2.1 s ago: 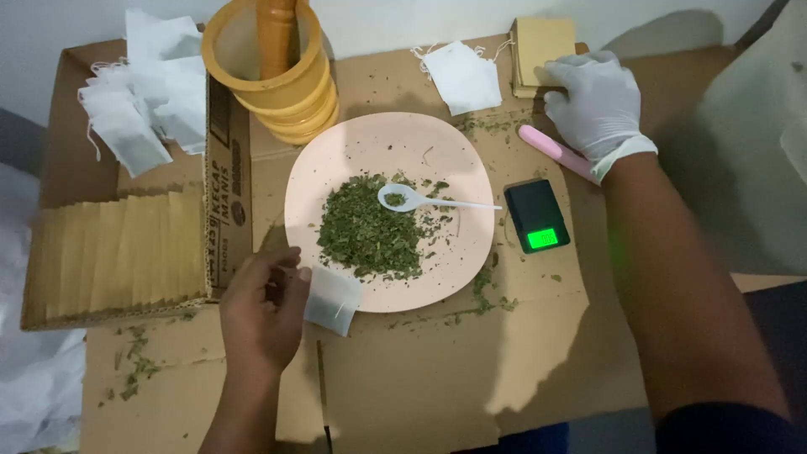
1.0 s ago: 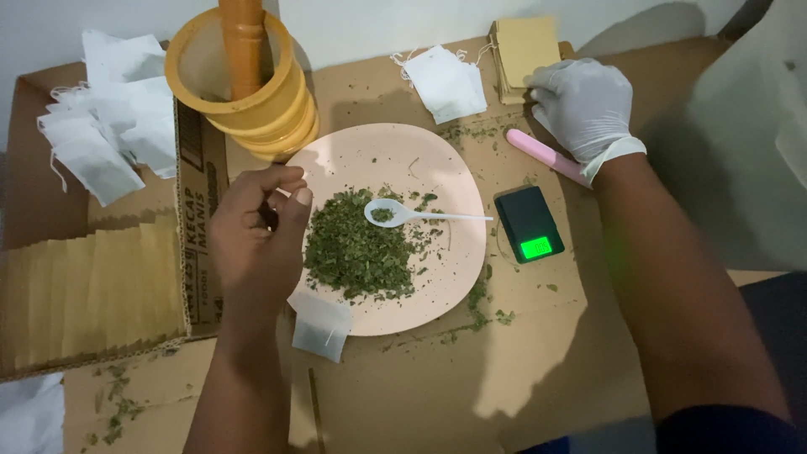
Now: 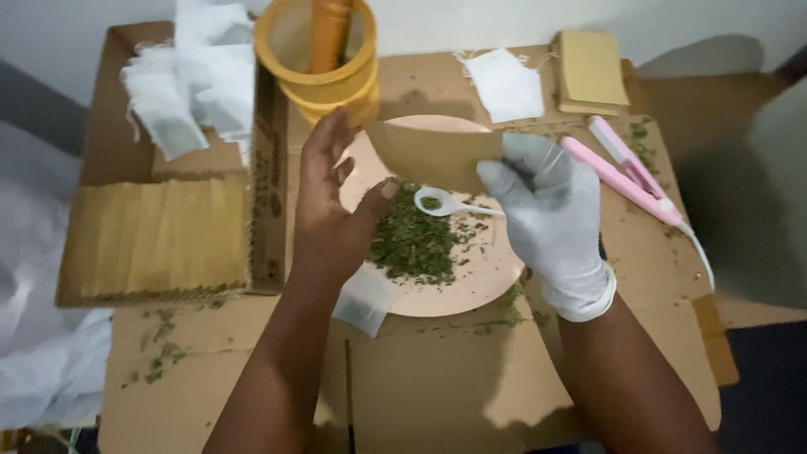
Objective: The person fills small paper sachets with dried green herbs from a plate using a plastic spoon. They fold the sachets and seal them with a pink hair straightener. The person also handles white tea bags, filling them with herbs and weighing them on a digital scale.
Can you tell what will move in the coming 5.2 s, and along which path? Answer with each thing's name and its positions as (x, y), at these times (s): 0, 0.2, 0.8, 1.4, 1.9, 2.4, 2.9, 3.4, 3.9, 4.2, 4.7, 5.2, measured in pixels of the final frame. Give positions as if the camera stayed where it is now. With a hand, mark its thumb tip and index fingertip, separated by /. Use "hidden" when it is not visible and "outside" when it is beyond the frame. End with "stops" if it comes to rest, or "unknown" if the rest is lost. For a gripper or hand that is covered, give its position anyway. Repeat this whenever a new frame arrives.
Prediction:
brown paper sachet: (432, 155) (406, 177) (418, 176) (413, 179) (410, 191) (412, 190) (414, 185) (425, 159) (441, 165) (446, 162) (452, 159) (442, 165)
left hand: (388, 181)/(339, 113) (379, 181)/(339, 115) (388, 181)/(358, 135) (384, 181)/(358, 139) (429, 216)/(430, 166) (433, 219)/(424, 161) (438, 219)/(432, 172) (443, 225)/(437, 183) (440, 214)/(435, 191) (440, 218)/(435, 194) (433, 212)/(436, 197) (434, 209)/(437, 204)
right hand: (484, 163)/(484, 155) (453, 178)/(454, 156) (467, 182)/(480, 141) (461, 183)/(463, 161) (449, 198)/(451, 177) (462, 190)/(451, 176) (464, 192)/(460, 179) (462, 193)/(463, 186) (462, 198)/(455, 180) (457, 201)/(456, 180) (450, 209)/(455, 181) (449, 205)/(460, 176)

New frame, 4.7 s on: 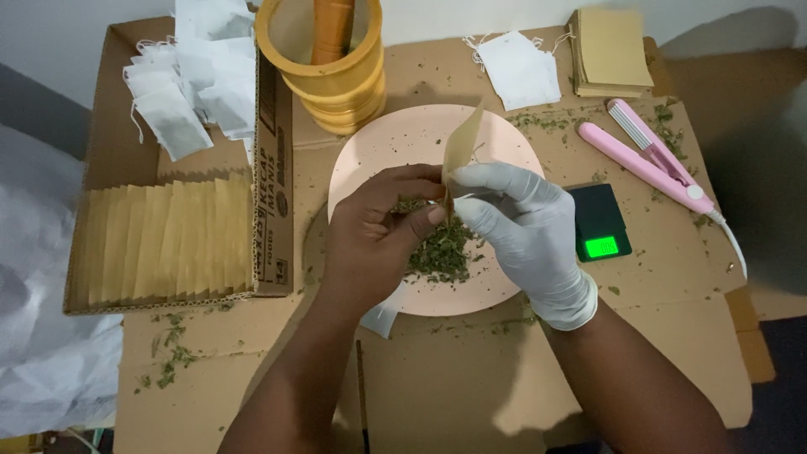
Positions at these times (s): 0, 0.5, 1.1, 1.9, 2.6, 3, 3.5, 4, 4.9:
brown paper sachet: (460, 151) (450, 158) (440, 158) (453, 193) (438, 200) (440, 200) (431, 208) (430, 208) (405, 206)
left hand: (442, 208)/(444, 192) (442, 205)/(445, 199) (442, 210)/(445, 210) (419, 215)/(445, 177) (398, 199)/(432, 179) (394, 194)/(424, 181) (374, 200)/(411, 175) (374, 204)/(412, 160) (422, 236)/(405, 151)
right hand: (460, 204)/(465, 174) (458, 200)/(470, 169) (457, 193)/(460, 192) (501, 176)/(489, 181) (478, 190)/(478, 200) (468, 192)/(479, 207) (455, 207)/(470, 224) (459, 210)/(483, 238) (447, 206)/(434, 220)

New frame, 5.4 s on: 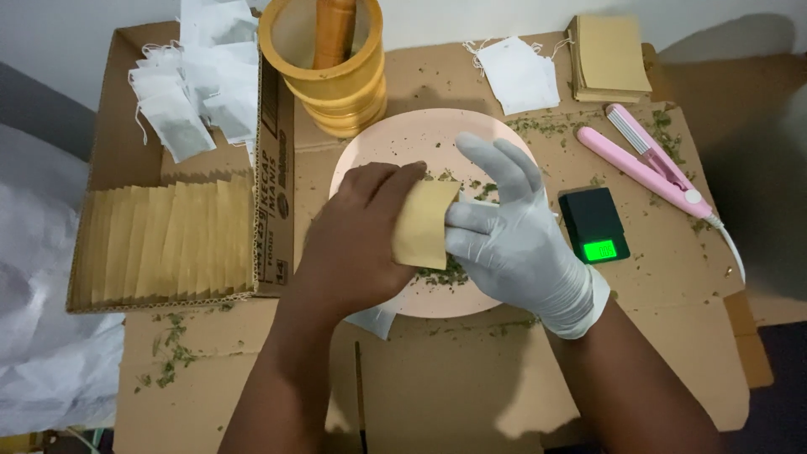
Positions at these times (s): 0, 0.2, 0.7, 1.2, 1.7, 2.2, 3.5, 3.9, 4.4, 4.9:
brown paper sachet: (416, 223) (423, 233) (425, 208) (426, 210) (425, 213) (420, 199) (410, 220) (408, 223) (427, 217) (420, 230)
left hand: (423, 250)/(423, 172) (429, 262)/(434, 175) (369, 224)/(409, 158) (371, 233)/(416, 155) (363, 230)/(411, 154) (344, 206)/(375, 147) (359, 171)/(355, 148) (349, 165)/(356, 149) (433, 269)/(432, 165) (402, 247)/(429, 176)
right hand: (472, 215)/(455, 243) (483, 228)/(474, 260) (485, 213)/(445, 219) (485, 218)/(431, 220) (494, 231)/(505, 256) (483, 210)/(417, 207) (490, 235)/(497, 259) (482, 232)/(482, 256) (507, 223)/(511, 253) (488, 235)/(469, 257)

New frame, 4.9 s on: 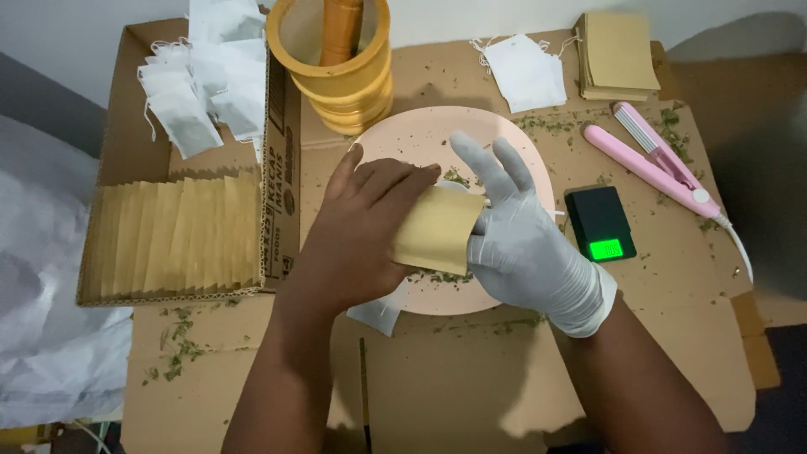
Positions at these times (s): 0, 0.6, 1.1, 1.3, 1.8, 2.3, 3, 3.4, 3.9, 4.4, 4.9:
brown paper sachet: (426, 228) (408, 219) (408, 219) (406, 216) (388, 200) (372, 191) (378, 187) (432, 204) (440, 206) stops
white herb-filled tea bag: (378, 309) (378, 309) (378, 309) (378, 309) (378, 309) (378, 309) (456, 255) (546, 201) (529, 206) (521, 203) (521, 202)
left hand: (407, 245)/(436, 174) (404, 244)/(415, 175) (413, 252)/(418, 178) (404, 239)/(412, 175) (393, 231)/(387, 157) (385, 228)/(367, 146) (401, 221)/(370, 142) (455, 238)/(432, 161) (442, 233)/(435, 161) (442, 232)/(437, 160) (442, 240)/(436, 156)
right hand: (494, 234)/(474, 256) (472, 226)/(454, 247) (473, 223)/(454, 245) (467, 220)/(446, 240) (491, 186)/(475, 170) (409, 302)/(396, 273) (465, 258)/(464, 244) (559, 208)/(566, 176) (544, 210)/(545, 181) (534, 206)/(537, 179) (530, 204)/(537, 186)

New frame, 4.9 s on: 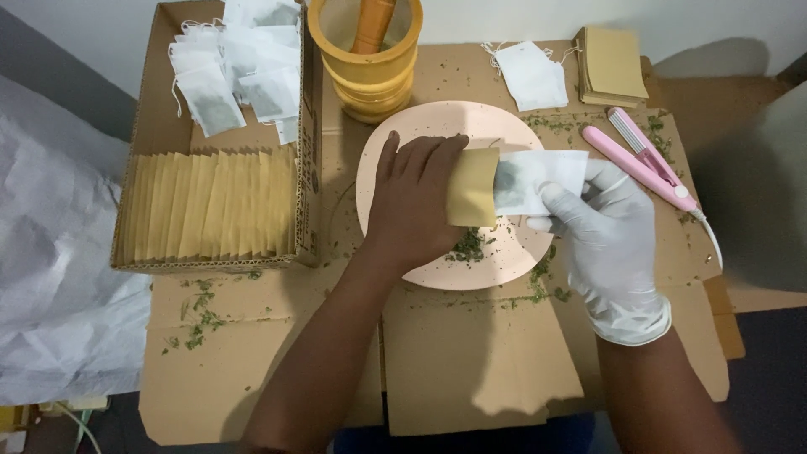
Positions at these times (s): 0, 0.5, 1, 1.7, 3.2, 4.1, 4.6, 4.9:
brown paper sachet: (464, 187) (465, 189) (463, 187) (468, 191) (472, 197) (478, 210) (487, 236) (488, 248)
white herb-filled tea bag: (538, 183) (531, 183) (528, 186) (520, 191) (517, 196) (516, 207) hidden hidden
left hand: (459, 220)/(461, 142) (462, 209)/(464, 141) (459, 201)/(461, 139) (467, 207)/(469, 145) (466, 216)/(475, 150) (475, 250)/(491, 163) (483, 271)/(515, 198) (470, 277)/(510, 217)
right hand: (545, 186)/(551, 171) (537, 183)/(555, 170) (535, 188)/(553, 177) (508, 197)/(527, 166) (523, 197)/(549, 154) (520, 216)/(515, 213) (538, 212)/(538, 190) (522, 244)/(524, 166)

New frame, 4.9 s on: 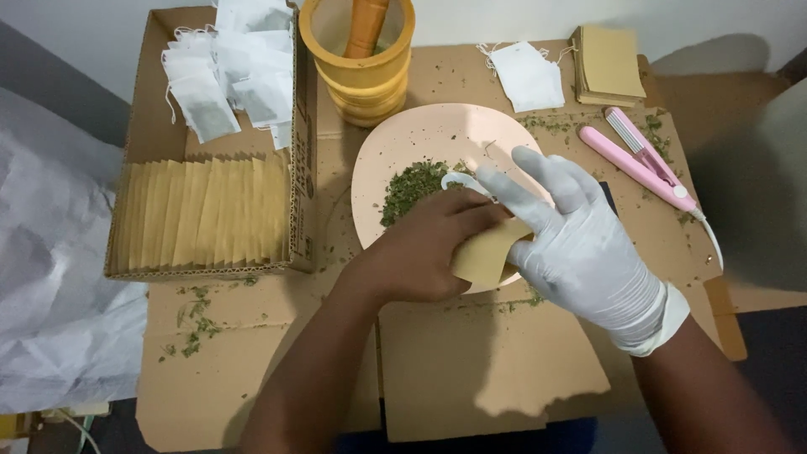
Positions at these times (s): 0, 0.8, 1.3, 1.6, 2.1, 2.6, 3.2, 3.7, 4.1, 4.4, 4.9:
brown paper sachet: (484, 252) (480, 251) (477, 252) (477, 242) (476, 233) (455, 178) (457, 186) (461, 193) (448, 189) (444, 186) (440, 184)
left hand: (467, 282)/(506, 221) (453, 279)/(504, 214) (449, 275)/(501, 217) (452, 268)/(506, 199) (459, 260)/(504, 183) (470, 220)/(436, 121) (451, 185)/(451, 172) (444, 173)/(447, 187) (430, 173)/(431, 182) (429, 170)/(433, 175) (434, 164)/(438, 168)
right hand: (517, 249)/(518, 171) (504, 240)/(537, 259) (502, 245)/(536, 273) (514, 248)/(558, 141) (533, 223)/(506, 231) (485, 215)/(501, 155) (495, 169)/(511, 121) (494, 177)/(525, 129) (565, 139)/(581, 105) (638, 158)/(659, 130) (627, 186)/(653, 151)

